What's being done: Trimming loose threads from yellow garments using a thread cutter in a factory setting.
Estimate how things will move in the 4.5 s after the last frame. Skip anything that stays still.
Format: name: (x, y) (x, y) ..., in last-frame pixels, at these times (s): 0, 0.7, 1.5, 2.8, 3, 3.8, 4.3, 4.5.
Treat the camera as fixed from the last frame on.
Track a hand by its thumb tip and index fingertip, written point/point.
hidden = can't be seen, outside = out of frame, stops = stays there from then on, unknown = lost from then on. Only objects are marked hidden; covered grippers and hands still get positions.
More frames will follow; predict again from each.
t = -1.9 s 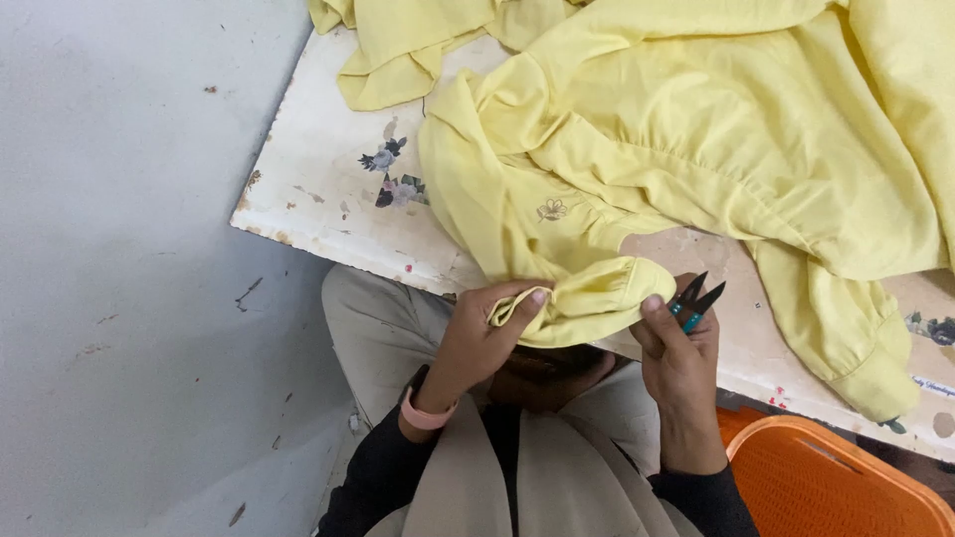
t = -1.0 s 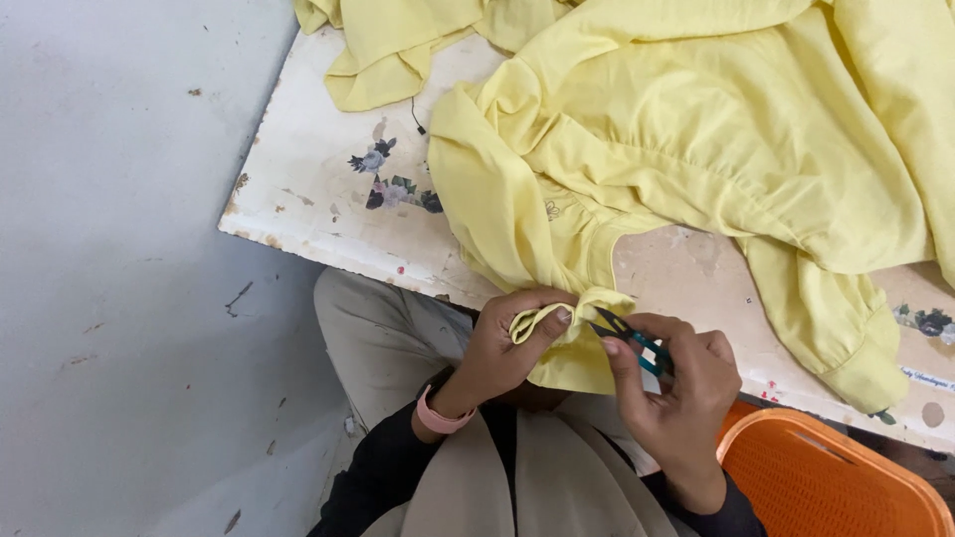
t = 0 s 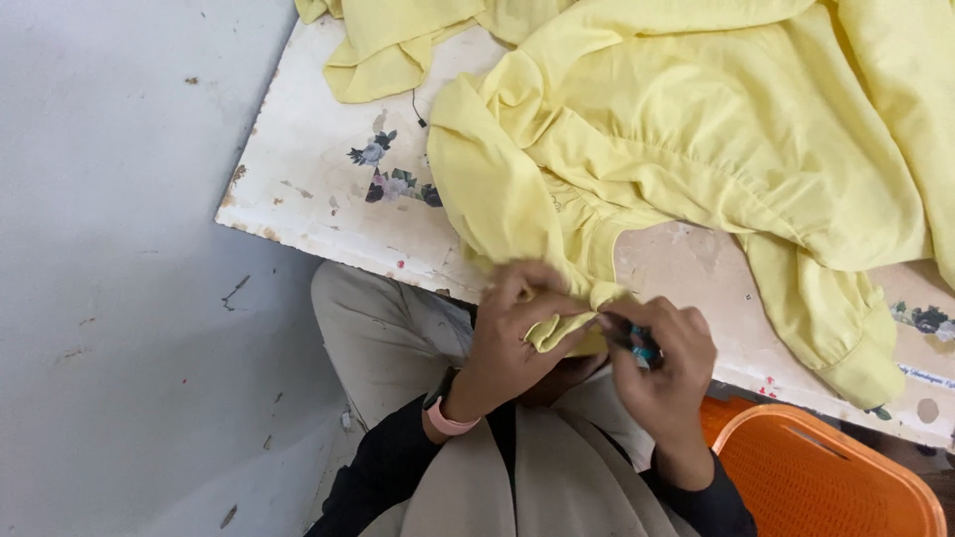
teal thread cutter: (634, 342) (627, 324) (644, 317) (602, 359) (562, 363) (566, 376) (572, 387) (655, 325)
left hand: (582, 311)/(587, 300) (575, 298)/(558, 296) (562, 279)/(555, 283) (535, 323)/(560, 305) (536, 313)/(540, 299) (539, 345)/(547, 348) (571, 381)/(564, 332) (559, 341)/(534, 288)
right hand: (601, 320)/(609, 315) (607, 321)/(624, 311) (595, 310)/(652, 263) (582, 318)/(586, 318) (567, 323)/(559, 325) (581, 335)/(560, 324) (584, 359)/(571, 340) (623, 292)/(621, 296)

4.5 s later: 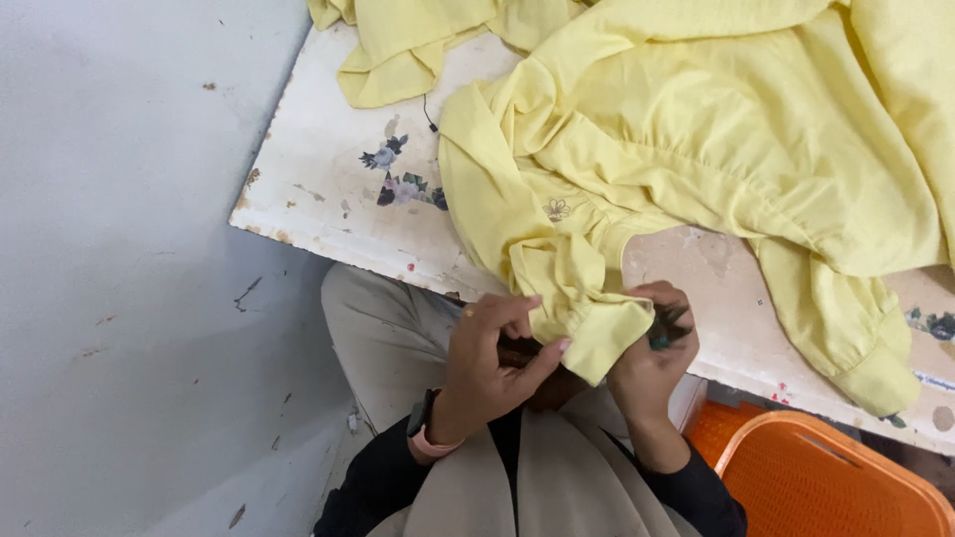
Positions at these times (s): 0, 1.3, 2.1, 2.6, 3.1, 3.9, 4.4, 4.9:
teal thread cutter: (662, 328) (678, 383) (762, 379) (823, 288) (882, 282) outside hidden hidden
yellow embroidered long-sleeved garment: (689, 152) (693, 157) (697, 153) (708, 136) (713, 127) (660, 81) (551, 300) (648, 121)
left hand: (566, 343)/(542, 291) (560, 323)/(546, 255) (510, 275)/(500, 214) (395, 231)/(357, 170) (561, 197)/(560, 126) (273, 17)/outside (3, 94)/(21, 101) (282, 42)/outside
right hand: (631, 296)/(629, 299) (630, 340)/(643, 323) (712, 338)/(717, 345) (801, 267)/(841, 256) outside (904, 251)/outside unknown

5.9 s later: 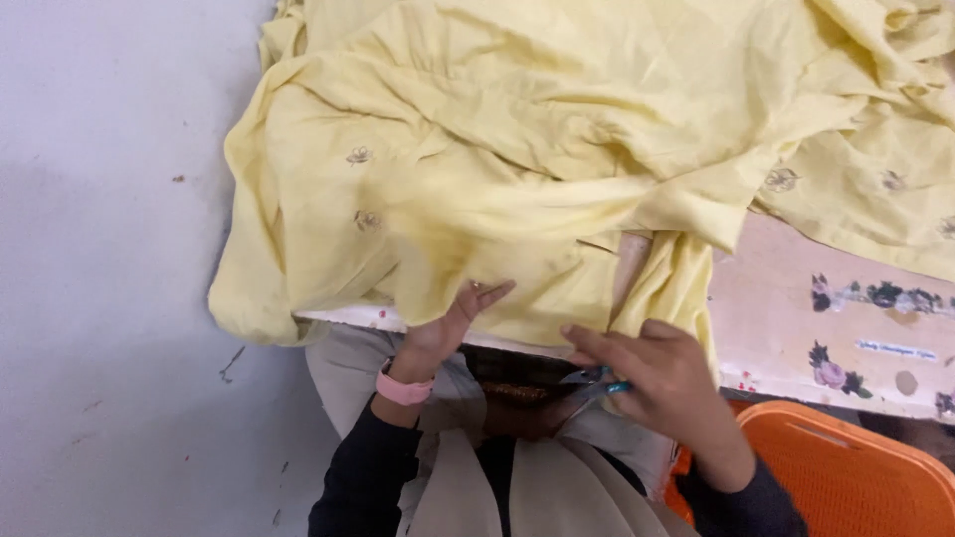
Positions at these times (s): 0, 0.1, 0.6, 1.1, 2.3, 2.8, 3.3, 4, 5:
teal thread cutter: (600, 380) (596, 373) (587, 371) (595, 346) (515, 315) (507, 314) (542, 322) (578, 319) (523, 344)
yellow embroidered long-sleeved garment: (567, 157) (561, 158) (533, 160) (533, 151) (527, 160) (529, 160) (522, 165) (516, 169) (516, 172)
left hand: (455, 289)/(463, 251) (393, 256)/(453, 251) (377, 202)/(353, 172) (419, 240)/(400, 252) (443, 304)/(433, 299) (444, 305)/(432, 303) (497, 349)/(501, 319) (460, 327)/(449, 311) (488, 344)/(487, 315)
right hand: (593, 364)/(579, 329) (605, 360)/(570, 332) (601, 375)/(569, 341) (570, 355)/(580, 329) (497, 316)/(500, 297) (494, 315)/(498, 300) (501, 333)/(518, 312) (550, 321)/(574, 289) (518, 341)/(521, 330)

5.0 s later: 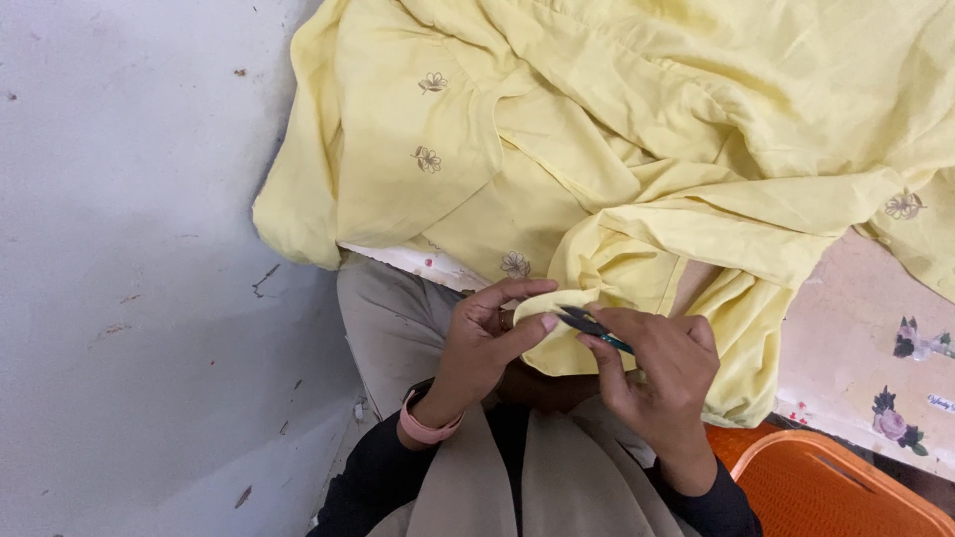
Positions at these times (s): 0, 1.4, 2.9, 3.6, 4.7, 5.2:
teal thread cutter: (594, 328) (645, 391) (592, 349) (641, 345) (584, 359) (558, 373)
left hand: (552, 320)/(557, 288) (515, 273)/(513, 251) (544, 300)/(540, 266) (545, 287)/(537, 259) (541, 281)/(534, 261) (497, 261)/(497, 219)
right hand: (588, 324)/(595, 314) (602, 389)/(603, 380) (606, 320)/(578, 316) (614, 302)/(597, 321) (569, 330)/(572, 322) (546, 355)/(551, 343)

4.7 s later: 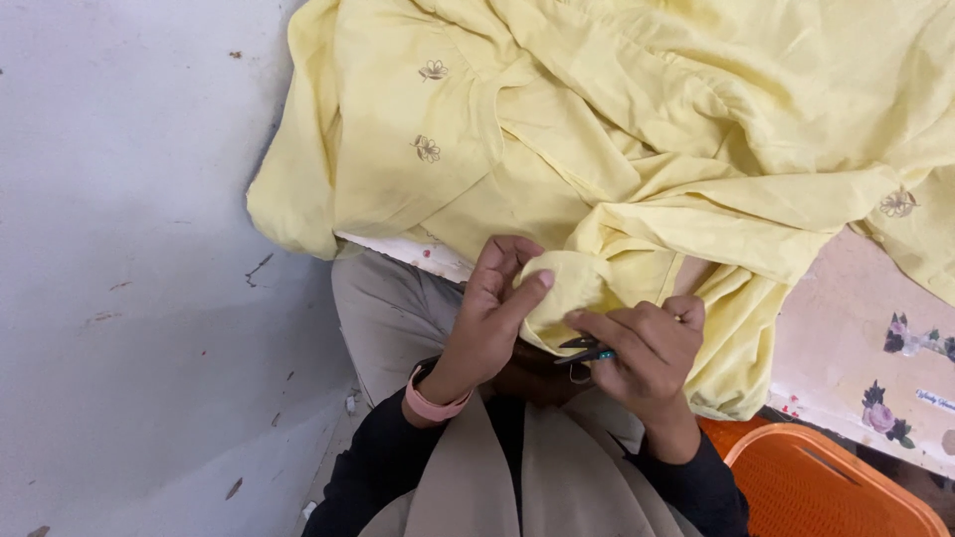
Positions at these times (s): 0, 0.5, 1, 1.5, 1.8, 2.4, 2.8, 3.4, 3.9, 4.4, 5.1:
teal thread cutter: (586, 352) (558, 367) (620, 331) (584, 370) (594, 364) (616, 321) (631, 321) (687, 310) (674, 348) (680, 341) (680, 337)
yellow embroidered long-sleeved garment: (627, 127) (624, 127) (631, 129) (630, 128) (629, 129) (626, 129) (628, 131) (648, 134) (642, 133) stops
left hand: (544, 274)/(537, 254) (499, 254)/(500, 212) (532, 306)/(515, 236) (572, 314)/(572, 290) (555, 300)/(550, 302) (549, 309)/(538, 312) (520, 301)/(493, 274) (613, 333)/(637, 318) (600, 305)/(631, 316) (578, 296)/(616, 312) (587, 297)/(622, 320)
right hand: (573, 324)/(575, 315) (546, 348)/(552, 336) (571, 304)/(568, 304) (573, 319)/(579, 326) (569, 363)/(589, 337) (611, 314)/(622, 313) (602, 307)/(607, 293) (626, 292)/(644, 286) (625, 326)/(644, 302) (664, 327)/(673, 333) (645, 324)/(668, 328)

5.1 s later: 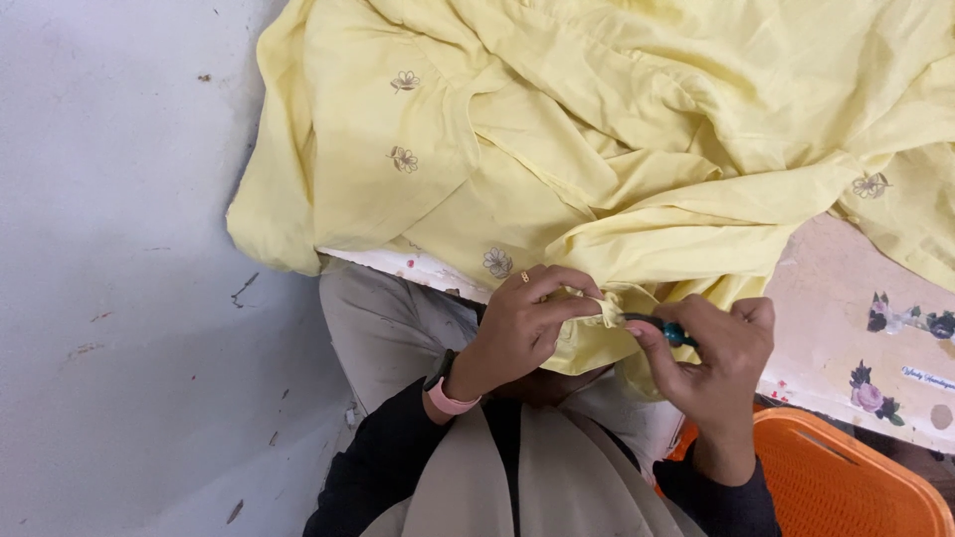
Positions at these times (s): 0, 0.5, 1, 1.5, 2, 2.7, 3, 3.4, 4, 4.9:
teal thread cutter: (660, 328) (650, 327) (656, 317) (650, 321) (633, 305) (628, 304) (619, 361) (682, 328) (610, 314) (658, 291)
left hand: (567, 295)/(602, 316) (571, 294)/(608, 310) (561, 297)/(599, 307) (563, 304)/(600, 305) (590, 317)/(612, 291) (588, 316)/(610, 291) (594, 322)/(608, 285) (545, 302)/(561, 278) (562, 340)/(561, 298) (596, 333)/(595, 322)
right hand: (624, 318)/(647, 320) (621, 323)/(643, 319) (629, 312)/(663, 318) (625, 313)/(650, 323) (636, 301)/(649, 294) (628, 306)/(639, 295) (585, 349)/(600, 322) (609, 318)/(657, 281) (552, 312)/(565, 311) (606, 282)/(618, 271)

